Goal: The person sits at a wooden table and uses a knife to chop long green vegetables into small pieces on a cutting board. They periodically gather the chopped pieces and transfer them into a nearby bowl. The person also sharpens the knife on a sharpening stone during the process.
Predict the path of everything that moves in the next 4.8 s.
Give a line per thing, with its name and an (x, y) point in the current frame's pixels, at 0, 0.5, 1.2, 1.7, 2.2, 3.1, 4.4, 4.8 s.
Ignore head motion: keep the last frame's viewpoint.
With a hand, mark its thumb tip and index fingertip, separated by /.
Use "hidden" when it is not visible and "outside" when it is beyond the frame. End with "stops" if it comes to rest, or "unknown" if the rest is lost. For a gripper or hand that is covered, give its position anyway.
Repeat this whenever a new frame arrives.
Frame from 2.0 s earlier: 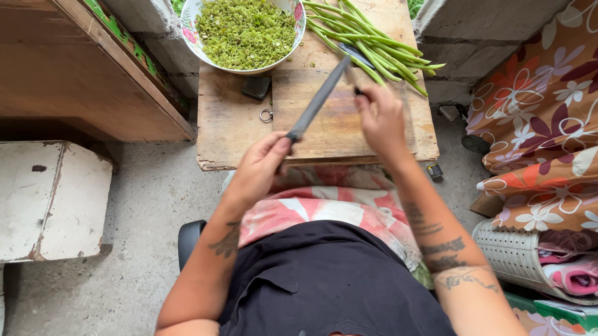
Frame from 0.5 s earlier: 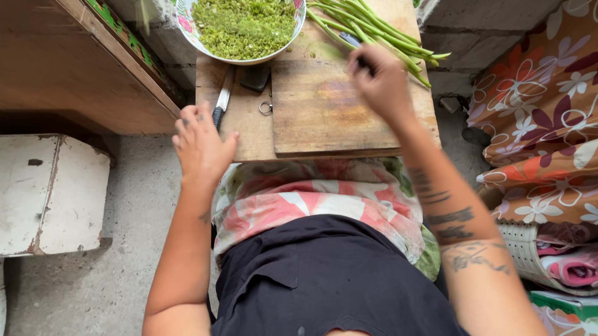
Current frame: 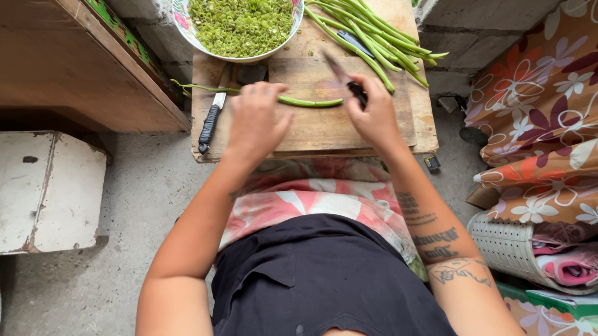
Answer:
small black-handled knife: (348, 81) (356, 111) (348, 122) (341, 108) (349, 116) (343, 110) (343, 106) (349, 118)
left hand: (293, 115)/(284, 89) (337, 107)/(333, 100) (334, 103)/(332, 101) stops
right hand: (352, 100)/(352, 83) (360, 129)/(363, 114) (351, 135)/(355, 129) (342, 125)/(347, 117) (351, 130)/(356, 124) (344, 124)/(348, 116) (344, 120)/(348, 111) (351, 130)/(356, 125)

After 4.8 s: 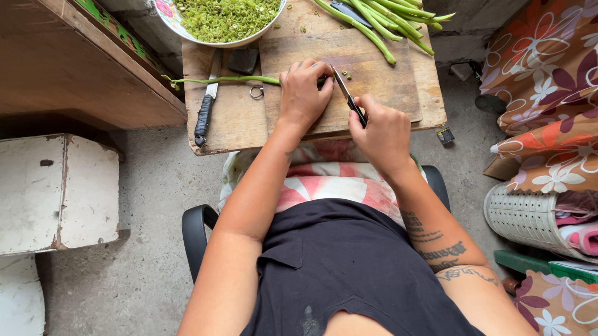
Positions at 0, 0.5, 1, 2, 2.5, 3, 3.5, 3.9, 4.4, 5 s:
small black-handled knife: (349, 97) (340, 86) (348, 96) (350, 93) (345, 99) (351, 95) (345, 95) (350, 91) (350, 100) (354, 94)
right hand: (351, 110)/(356, 104) (342, 102)/(347, 94) (351, 112)/(356, 104) (353, 108)/(358, 100) (347, 111)/(350, 105) (354, 110)/(359, 103) (348, 109)/(351, 101) (352, 104)/(357, 97) (352, 113)/(358, 109) (358, 109)/(362, 102)

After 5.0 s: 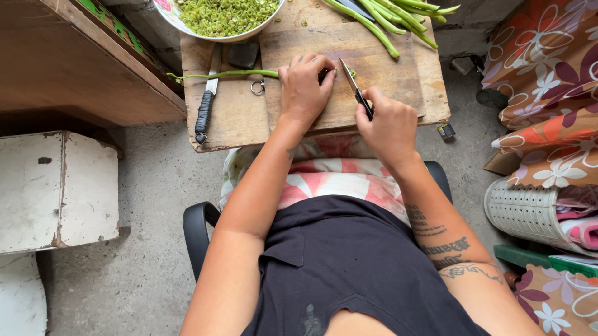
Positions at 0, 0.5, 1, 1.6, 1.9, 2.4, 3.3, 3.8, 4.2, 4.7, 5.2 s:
small black-handled knife: (356, 90) (349, 93) (353, 87) (345, 88) (354, 90) (353, 96) (356, 84) (356, 89) (356, 84) (353, 89) (342, 102)
left hand: (333, 73)/(331, 71) (333, 72)/(330, 71) (333, 74)/(332, 70) (334, 75)/(332, 72) (333, 75)/(333, 70) (334, 74)/(331, 72) (339, 72)/(337, 68) (337, 71)/(335, 68) (337, 72)/(336, 68) (336, 71)/(334, 70) (331, 30)/(327, 26)
right hand: (360, 105)/(364, 98) (351, 108)/(356, 102) (356, 102)/(361, 94) (348, 101)/(353, 97) (357, 105)/(362, 97) (356, 111)/(361, 107) (358, 100)/(364, 92) (357, 104)/(362, 99) (358, 97)/(362, 89) (356, 103)/(361, 98) (345, 113)/(348, 107)

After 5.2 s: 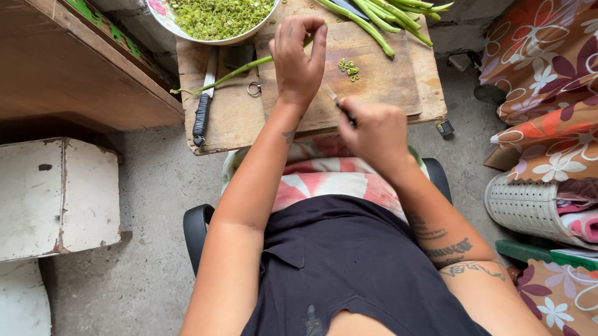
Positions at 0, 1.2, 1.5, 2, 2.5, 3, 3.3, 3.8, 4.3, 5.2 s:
small black-handled knife: (337, 103) (354, 91) (345, 82) (349, 89) (342, 81) (349, 94) (341, 83) (347, 93) (340, 83) (343, 87)
left hand: (325, 31)/(320, 28) (333, 68)/(330, 67) (332, 69)/(330, 67) stops
right hand: (341, 113)/(343, 107) (357, 104)/(363, 99) (348, 95)/(351, 89) (352, 103)/(358, 95) (345, 97)/(348, 88) (352, 107)/(358, 102) (342, 97)/(347, 89) (350, 105)/(356, 100) (343, 97)/(349, 89) (346, 100)/(351, 93)

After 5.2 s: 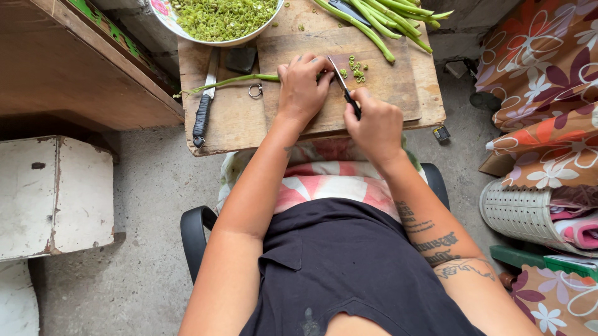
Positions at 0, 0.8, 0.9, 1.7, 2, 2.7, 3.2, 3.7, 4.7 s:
small black-handled knife: (345, 90) (343, 89) (342, 86) (344, 91) (345, 87) (341, 86) (349, 88) (348, 93) (337, 77)
right hand: (348, 103)/(352, 96) (345, 102)/(349, 97) (343, 100)/(348, 96) (347, 105)/(351, 99) (348, 100)/(352, 96) (342, 99)/(347, 93) (351, 101)/(355, 97) (352, 107)/(357, 101) (338, 91)/(343, 85)

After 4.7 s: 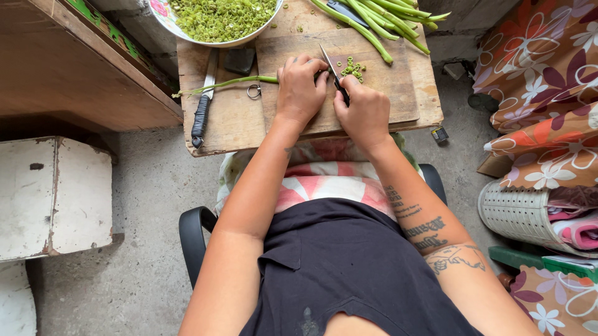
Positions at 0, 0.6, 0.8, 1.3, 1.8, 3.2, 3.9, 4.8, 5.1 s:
small black-handled knife: (335, 78) (345, 90) (348, 89) (348, 90) (349, 89) (339, 90) (342, 95) (341, 94) (332, 84)
left hand: (326, 75)/(326, 70) (325, 71)/(326, 62) (324, 73)/(331, 53) (326, 73)/(325, 69) stops
right hand: (337, 92)/(342, 85) (348, 105)/(353, 97) (351, 103)/(356, 96) (351, 103)/(356, 97) (351, 106)/(355, 98) (342, 104)/(347, 99) (346, 109)/(351, 102) (345, 109)/(349, 102) (335, 97)/(339, 91)

